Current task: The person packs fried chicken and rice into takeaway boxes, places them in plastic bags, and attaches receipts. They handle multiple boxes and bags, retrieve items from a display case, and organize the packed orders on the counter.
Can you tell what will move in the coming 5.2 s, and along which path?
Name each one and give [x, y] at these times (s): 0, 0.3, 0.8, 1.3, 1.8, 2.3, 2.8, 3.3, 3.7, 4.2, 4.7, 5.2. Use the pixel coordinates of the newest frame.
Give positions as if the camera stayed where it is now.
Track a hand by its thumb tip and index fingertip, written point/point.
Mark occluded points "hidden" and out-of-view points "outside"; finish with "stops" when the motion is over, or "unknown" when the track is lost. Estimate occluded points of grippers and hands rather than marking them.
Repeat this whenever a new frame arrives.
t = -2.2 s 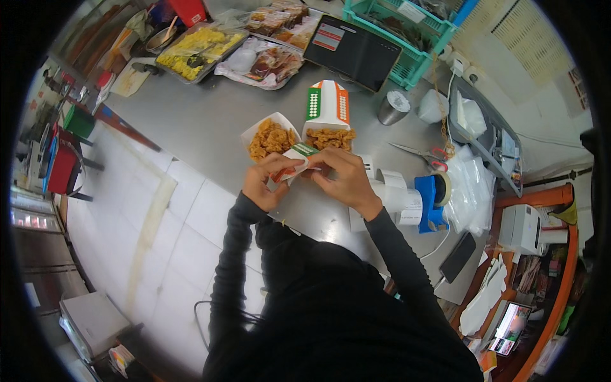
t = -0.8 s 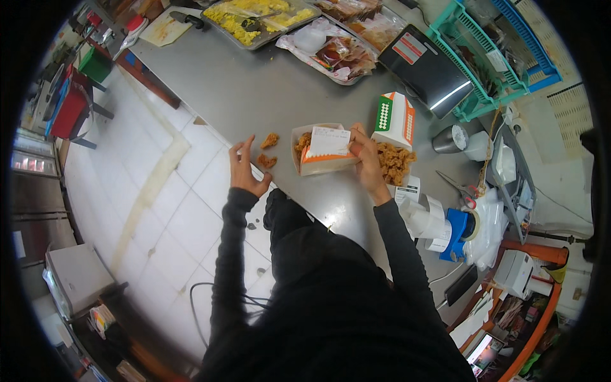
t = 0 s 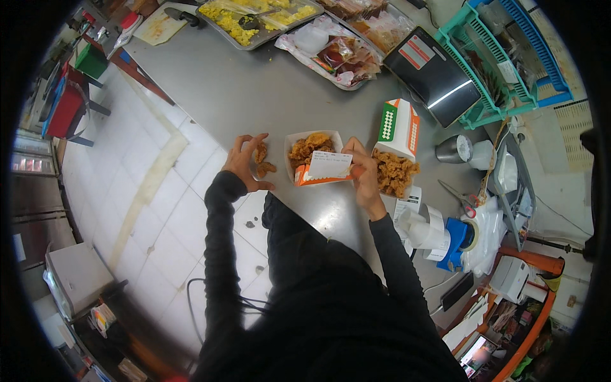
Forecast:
small takeaway chicken box: [315, 158] [315, 158] [318, 154] [320, 152] [318, 158] [323, 177] [318, 163] [350, 175] stops
large takeaway chicken box: [396, 153] [396, 153] [396, 153] [396, 153] [396, 153] [396, 153] [396, 153] [396, 153] [396, 153] [396, 153] [406, 153] [413, 201]
fried chicken piece: [264, 169] [265, 156] hidden hidden hidden hidden hidden hidden hidden hidden hidden hidden
white order label: [330, 165] [327, 176] [323, 163] [321, 163] [319, 163] [317, 163] hidden hidden hidden hidden hidden hidden
white order label: hidden hidden hidden hidden hidden hidden hidden hidden [449, 223] [418, 253] [422, 248] [426, 242]
curled label backing strip: [420, 229] [420, 229] [420, 229] [420, 229] [420, 229] [420, 229] [421, 227] [439, 211] [436, 217] [447, 210] stops
left hand: [265, 174]/[264, 143] [276, 165]/[273, 134] [307, 174]/[295, 167] [308, 124]/[296, 132] [311, 124]/[294, 135] [310, 159]/[311, 153] [302, 126]/[293, 129] [439, 199]/[434, 206] [451, 224]/[444, 226] [450, 181]/[441, 159] [418, 154]/[421, 130] [395, 228]/[412, 224]
right hand: [351, 173]/[338, 163] [347, 175]/[343, 174] [342, 167]/[354, 166] [344, 131]/[341, 143] [334, 132]/[336, 139] [329, 167]/[331, 154] [439, 237]/[442, 226] [446, 231]/[447, 228] [450, 241]/[460, 235] [408, 260]/[415, 257] [389, 207]/[396, 192] [429, 249]/[441, 245]

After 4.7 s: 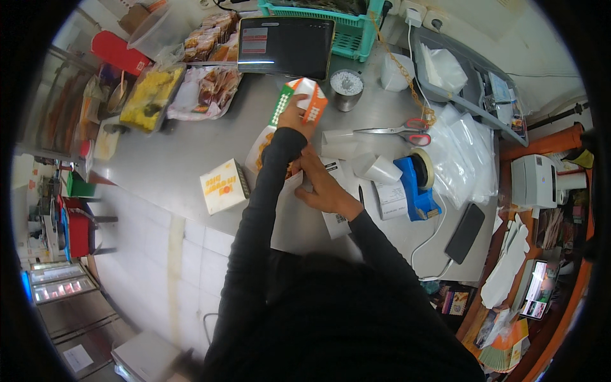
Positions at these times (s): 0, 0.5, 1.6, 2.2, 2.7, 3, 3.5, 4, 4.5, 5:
large takeaway chicken box: [284, 134] [292, 177] [281, 191] [299, 176] [294, 175] [295, 177] [290, 195] [291, 193] [292, 186] [289, 191]
white order label: [348, 215] [344, 208] [291, 203] hidden hidden hidden [287, 191] [270, 183] hidden hidden
clear plastic carrier bag: hidden hidden hidden hidden hidden hidden hidden hidden [461, 158] [485, 170]
left hand: [313, 122]/[302, 100] [306, 209]/[312, 198] [282, 210]/[262, 208] [282, 151]/[265, 161] [278, 145]/[267, 159] [276, 148]/[270, 159] [274, 182]/[270, 182] [283, 181]/[275, 176] [278, 176]/[254, 164] [335, 223]/[342, 208]
right hand: [300, 191]/[299, 174] [356, 212]/[361, 203] [306, 212]/[319, 191] [309, 148]/[311, 155] [301, 148]/[306, 157] [295, 153]/[305, 160] [292, 199]/[292, 182] [428, 147]/[426, 139] [448, 165]/[448, 162] [531, 151]/[523, 137]

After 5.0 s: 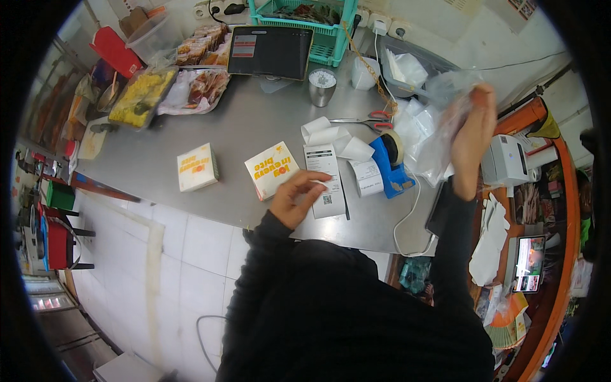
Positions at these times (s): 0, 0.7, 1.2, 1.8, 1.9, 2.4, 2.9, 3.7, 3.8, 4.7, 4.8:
large takeaway chicken box: [272, 170] [272, 170] [272, 170] [272, 170] [272, 170] [272, 170] [272, 170] [272, 170] [272, 170] [262, 198] [260, 198]
clear plastic carrier bag: [444, 124] [342, 193] [320, 215] [315, 205] [315, 211] [299, 222] [307, 216] [271, 223] [261, 214] [265, 203] [261, 203]
left hand: [318, 190]/[324, 176] [290, 211]/[286, 207] [332, 225]/[313, 218] [329, 222]/[322, 214] [323, 223]/[317, 218] [291, 224]/[260, 233] [263, 230]/[259, 200] [226, 228]/[217, 199] [226, 240]/[217, 211] [260, 229]/[237, 184] [259, 230]/[235, 183]
right hand: [477, 97]/[468, 88] [413, 143]/[412, 138] [349, 210]/[343, 204] [337, 215]/[334, 207] [336, 212]/[332, 207] [335, 209]/[326, 207] [348, 210]/[352, 209] [332, 226]/[311, 203] [318, 190]/[298, 162] [274, 217]/[244, 178] [270, 219]/[238, 185]

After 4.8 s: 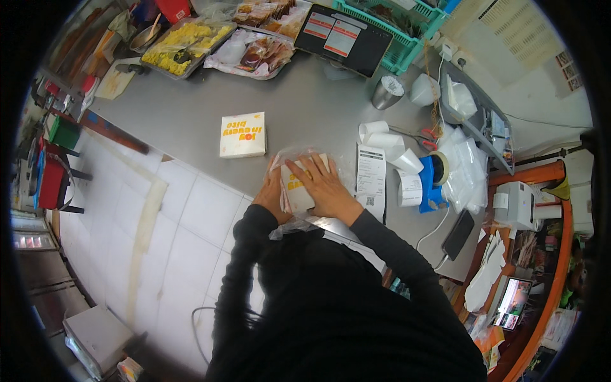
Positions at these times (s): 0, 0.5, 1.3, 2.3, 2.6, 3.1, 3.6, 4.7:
small takeaway chicken box: [243, 135] [239, 137] [308, 182] [320, 181] stops
printed receipt with QR code: [370, 181] [370, 181] [370, 181] [322, 187] [321, 176] [318, 176] [324, 173] [324, 173]
clear plastic carrier bag: [305, 189] [313, 189] [307, 188] [303, 187] [320, 195] [307, 180] [316, 190] [316, 190]
left hand: [295, 216]/[282, 162] [297, 217]/[279, 166] [298, 218]/[285, 158] [259, 188]/[254, 170] [288, 188]/[280, 161] [315, 197]/[317, 175] [318, 209]/[316, 175] [309, 207]/[318, 175]
right hand: [310, 207]/[289, 165] [242, 160]/[240, 121] [348, 183]/[355, 162] [340, 164]/[341, 158] [339, 159]/[346, 156] [347, 193]/[344, 186] [418, 177]/[415, 172] [493, 90]/[490, 88]

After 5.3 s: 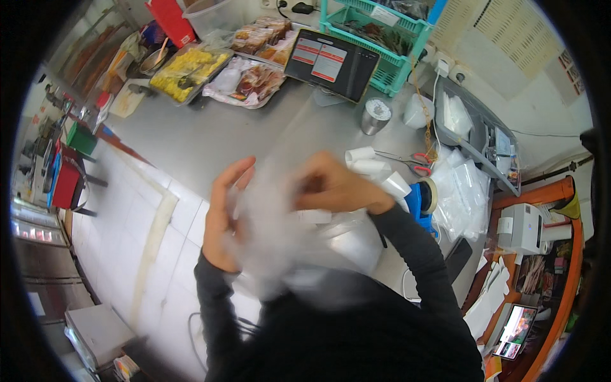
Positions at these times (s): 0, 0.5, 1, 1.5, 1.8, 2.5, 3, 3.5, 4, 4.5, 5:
small takeaway chicken box: [294, 211] [294, 211] [294, 211] [294, 211] [294, 211] [309, 209] [314, 199] [346, 192] [335, 219] stops
large takeaway chicken box: hidden hidden hidden hidden hidden hidden [326, 212] [371, 196] hidden hidden hidden
printed receipt with QR code: [298, 203] [298, 203] [298, 203] [298, 203] [298, 203] [305, 200] [310, 198] [349, 189] [344, 214] stops
clear plastic carrier bag: [296, 217] [296, 217] [296, 217] [312, 201] [301, 216] [299, 216] [314, 190] [337, 216] [330, 226] [331, 227] [333, 249]
clear plastic glove: [272, 215] [275, 196] hidden hidden hidden hidden hidden hidden hidden hidden hidden
thin white cable tie: hidden hidden hidden hidden hidden hidden hidden hidden hidden [377, 108] [327, 227]
left hand: [246, 211]/[249, 162] [278, 232]/[285, 196] [286, 249]/[287, 220] [288, 226]/[305, 205] [272, 242]/[285, 207] [324, 221]/[321, 188] [306, 182]/[306, 171] [314, 195]/[314, 179] [311, 218]/[314, 211] [319, 228]/[319, 214] [313, 232]/[321, 225]
right hand: [302, 184]/[291, 173] [286, 188]/[300, 186] [364, 203]/[369, 190] [338, 230]/[328, 177] [314, 205]/[303, 198] [288, 222]/[284, 211] [372, 218]/[375, 209] [352, 228]/[361, 179] [380, 108]/[378, 105] [384, 102]/[385, 100] [333, 235]/[334, 226]

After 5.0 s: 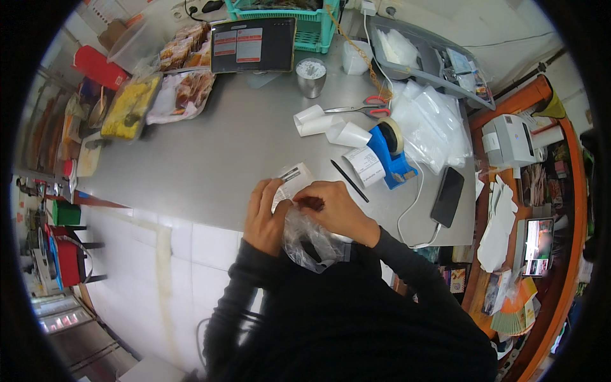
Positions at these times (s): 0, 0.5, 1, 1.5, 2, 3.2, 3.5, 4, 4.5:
small takeaway chicken box: [299, 191] [299, 191] [299, 191] [299, 191] [299, 191] [299, 191] [299, 191] [272, 199] [277, 198]
curled label backing strip: [328, 126] [328, 126] [328, 126] [328, 126] [328, 126] [304, 155] [299, 150] [254, 124] [234, 101]
printed receipt with QR code: [296, 183] [296, 183] [296, 183] [296, 183] [296, 183] [296, 183] [296, 183] [262, 198] [263, 195]
clear plastic carrier bag: [307, 222] [306, 214] [289, 203] [296, 211] [299, 216] [243, 185] [243, 185] [258, 198] [262, 201]
left hand: [280, 212]/[285, 202] [282, 209]/[286, 201] [283, 203]/[282, 191] [287, 208]/[285, 196] [285, 210]/[290, 196] [309, 178]/[304, 166] [303, 191]/[295, 187] [266, 148]/[240, 136] [298, 217]/[272, 162]
right hand: [302, 207]/[299, 198] [306, 212]/[305, 201] [302, 217]/[304, 209] [313, 199]/[302, 192] [306, 207]/[305, 202] [325, 177]/[318, 164] [313, 181]/[295, 167] [300, 216]/[284, 194] [304, 144]/[294, 136]

